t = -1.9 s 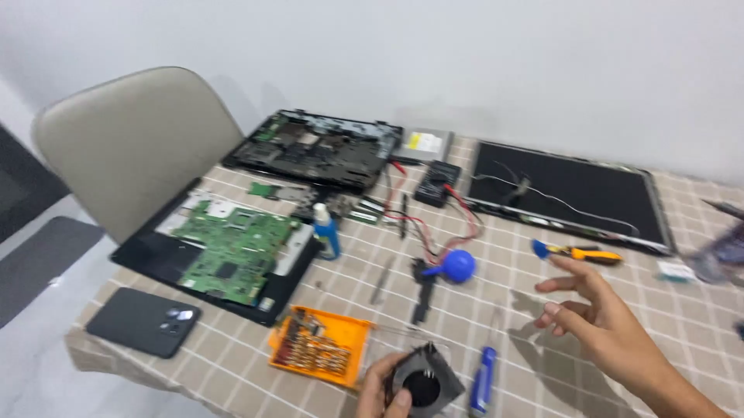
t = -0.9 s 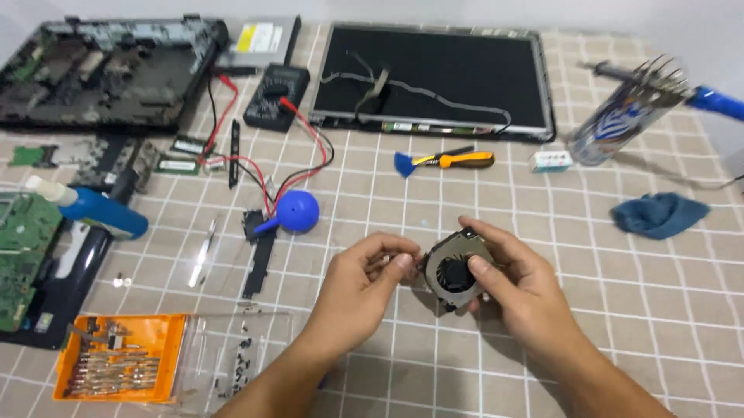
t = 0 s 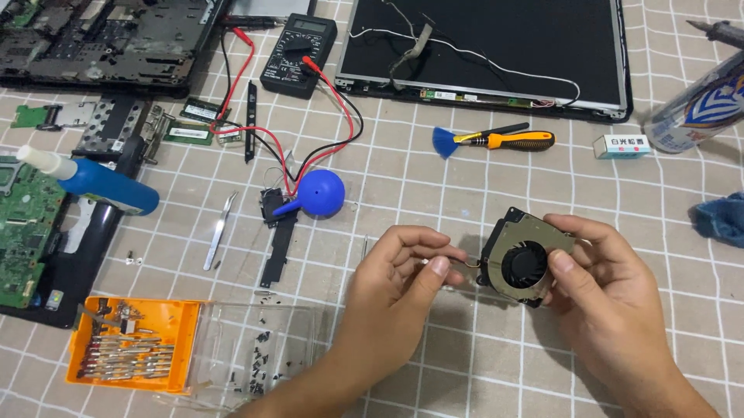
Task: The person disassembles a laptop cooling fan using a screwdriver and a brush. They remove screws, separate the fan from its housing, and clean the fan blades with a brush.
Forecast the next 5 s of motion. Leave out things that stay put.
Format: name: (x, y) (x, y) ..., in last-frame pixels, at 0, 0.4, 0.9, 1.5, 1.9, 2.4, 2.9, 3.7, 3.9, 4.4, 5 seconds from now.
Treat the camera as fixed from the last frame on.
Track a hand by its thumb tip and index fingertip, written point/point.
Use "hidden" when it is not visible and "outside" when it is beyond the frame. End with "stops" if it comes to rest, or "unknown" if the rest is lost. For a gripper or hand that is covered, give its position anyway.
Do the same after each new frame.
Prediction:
laptop cooling fan: (523, 259) (501, 288) (483, 317) (474, 321) (474, 321) (474, 321) (488, 334) stops
blue-handled screwdriver: (365, 250) (365, 250) (365, 250) (365, 250) (315, 384) (726, 240) (666, 272) (633, 267) (629, 270) (626, 267) (622, 268)
left hand: (442, 261)/(445, 248) (425, 301)/(448, 240) (462, 359)/(483, 263) (333, 226)/(350, 181) (336, 221)/(339, 180) (479, 369)/(488, 275) (491, 380)/(501, 301) (496, 379)/(502, 299) (494, 381)/(502, 299) (491, 384)/(502, 301) (486, 383)/(500, 299)
right hand: (555, 259)/(549, 221) (523, 271)/(513, 247) (502, 289)/(496, 264) (445, 369)/(419, 350) outside outside (718, 275)/outside (662, 266)/(740, 224) (664, 265)/outside (655, 265)/(739, 224) (660, 257)/(734, 220)

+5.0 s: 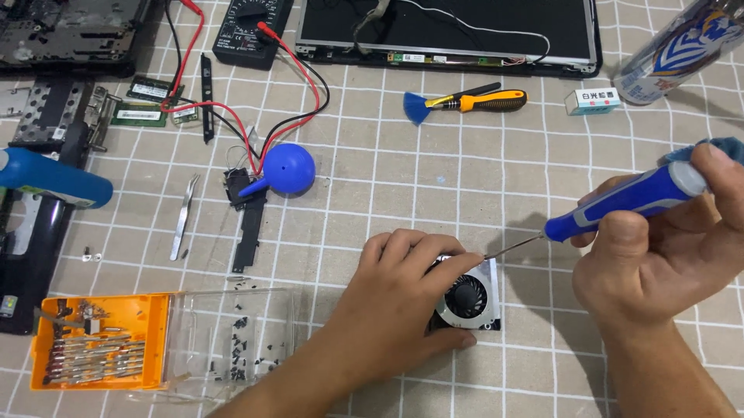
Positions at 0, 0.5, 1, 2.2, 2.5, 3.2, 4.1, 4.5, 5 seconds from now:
blue-handled screwdriver: (593, 216) (573, 236) (566, 234) (564, 231) (563, 233) (558, 237) (560, 246) (567, 239) (559, 239)
left hand: (469, 344)/(477, 260) (468, 346)/(477, 262) (468, 348)/(478, 264) (468, 352)/(476, 246) (469, 352)/(478, 251) (468, 351)/(480, 244) (466, 352)/(477, 255) (468, 345)/(478, 262) (470, 348)/(478, 263)
right hand: (629, 201)/(699, 156) (570, 250)/(676, 224) (584, 246)/(661, 209) (601, 217)/(645, 191) (614, 225)/(634, 190) (605, 216)/(623, 191) (632, 256)/(703, 213) (635, 243)/(687, 204) (621, 248)/(674, 199)

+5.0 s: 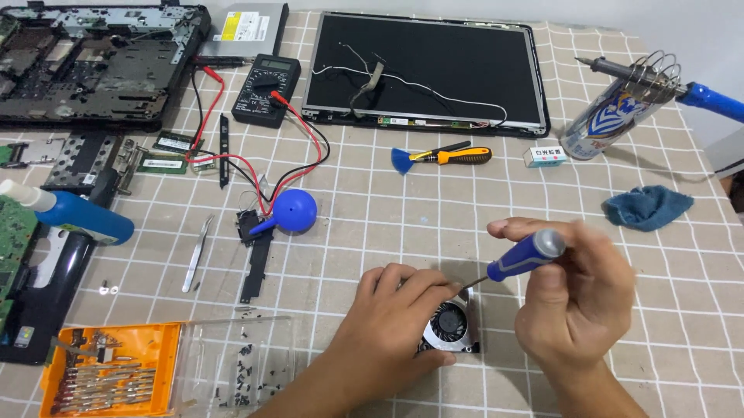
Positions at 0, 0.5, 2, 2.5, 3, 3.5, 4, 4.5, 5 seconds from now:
blue-handled screwdriver: (514, 262) (516, 262) (507, 257) (513, 269) (504, 318) (509, 306) (518, 306) (507, 311) (510, 290)
left hand: (453, 364)/(457, 288) (450, 363)/(457, 288) (447, 353)/(459, 293) (449, 354)/(458, 297) (444, 354)/(457, 299) (445, 358)/(453, 300) (447, 363)/(457, 305) (445, 365)/(458, 318) (447, 363)/(463, 318)
right hand: (551, 265)/(577, 228) (557, 262)/(568, 232) (525, 269)/(556, 228) (543, 274)/(566, 240) (542, 303)/(533, 271) (558, 287)/(553, 250) (576, 292)/(579, 247) (548, 285)/(543, 245) (526, 244)/(543, 220)

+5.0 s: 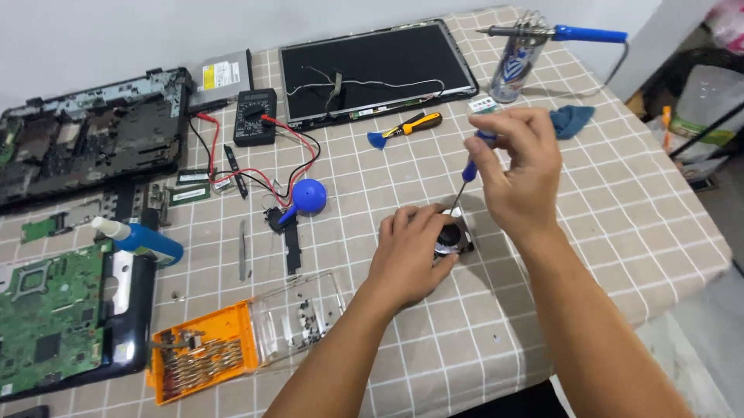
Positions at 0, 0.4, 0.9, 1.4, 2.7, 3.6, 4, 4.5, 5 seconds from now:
laptop cooling fan: (451, 235) (453, 229) (450, 227) (450, 228) (445, 225) (446, 219) (448, 219) (451, 215) (456, 221)
blue-handled screwdriver: (472, 168) (470, 149) (483, 148) (487, 150) (463, 174) (461, 169) (461, 169) (493, 140) (482, 147)
left hand: (454, 257)/(456, 224) (456, 253)/(454, 214) (458, 254)/(442, 194) (463, 257)/(428, 193) (454, 251)/(431, 189) (450, 245)/(423, 185) (460, 251)/(430, 187) (442, 242)/(430, 188) (443, 237)/(433, 192)
right hand: (471, 135)/(475, 117) (471, 148)/(468, 117) (502, 142)/(512, 105) (487, 156)/(513, 116) (454, 182)/(443, 169) (443, 198)/(442, 195) (446, 186)/(433, 179) (495, 139)/(499, 115) (490, 151)/(509, 113)

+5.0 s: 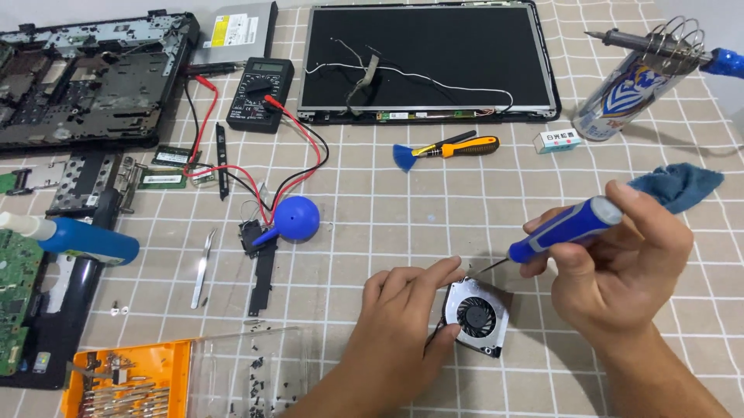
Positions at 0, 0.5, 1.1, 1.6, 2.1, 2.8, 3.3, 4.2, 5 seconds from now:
blue-handled screwdriver: (546, 238) (542, 239) (525, 261) (516, 257) (523, 253) (520, 249) (519, 258) (524, 256) (529, 239)
left hand: (453, 329)/(454, 265) (454, 330)/(458, 263) (453, 332)/(461, 265) (451, 330)/(461, 268) (471, 344)/(462, 267) (468, 349)/(463, 273) (466, 353)/(463, 274) (465, 354)/(464, 277) (462, 350)/(468, 303)
right hand: (558, 245)/(611, 198) (554, 247)/(601, 200) (530, 278)/(576, 230) (548, 266)/(551, 228) (535, 267)/(598, 208) (519, 263)/(560, 208) (495, 287)/(561, 228) (501, 271)/(568, 215) (541, 246)/(601, 189)

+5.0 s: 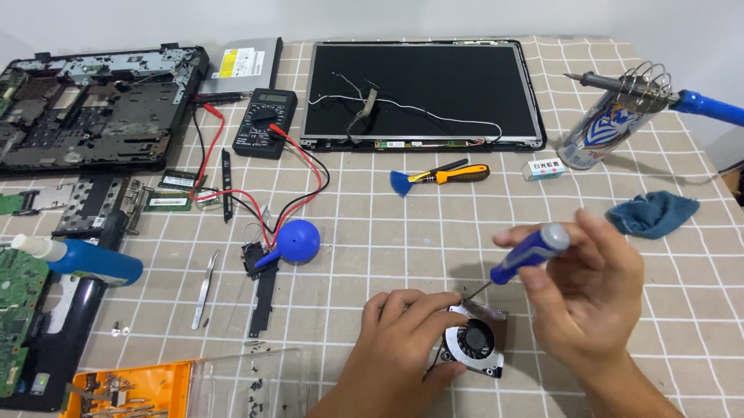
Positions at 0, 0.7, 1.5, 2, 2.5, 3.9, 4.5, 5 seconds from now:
laptop cooling fan: (474, 338) (474, 338) (475, 338) (474, 338) (476, 337) (457, 337) (458, 331) (452, 308)
blue-handled screwdriver: (517, 262) (533, 270) (521, 257) (573, 215) (510, 248) (496, 239) stops
left hand: (458, 370)/(462, 323) (458, 370)/(461, 321) (460, 371)/(463, 323) (459, 374)/(462, 309) (463, 374)/(450, 280) (484, 385)/(436, 278) (481, 379)/(435, 273) (471, 363)/(402, 264)
right hand: (529, 269)/(580, 218) (555, 275)/(588, 235) (520, 272)/(573, 217) (564, 218)/(574, 175) (488, 261)/(476, 239) (469, 304)/(466, 300) (478, 287)/(479, 280) (482, 297)/(468, 246)

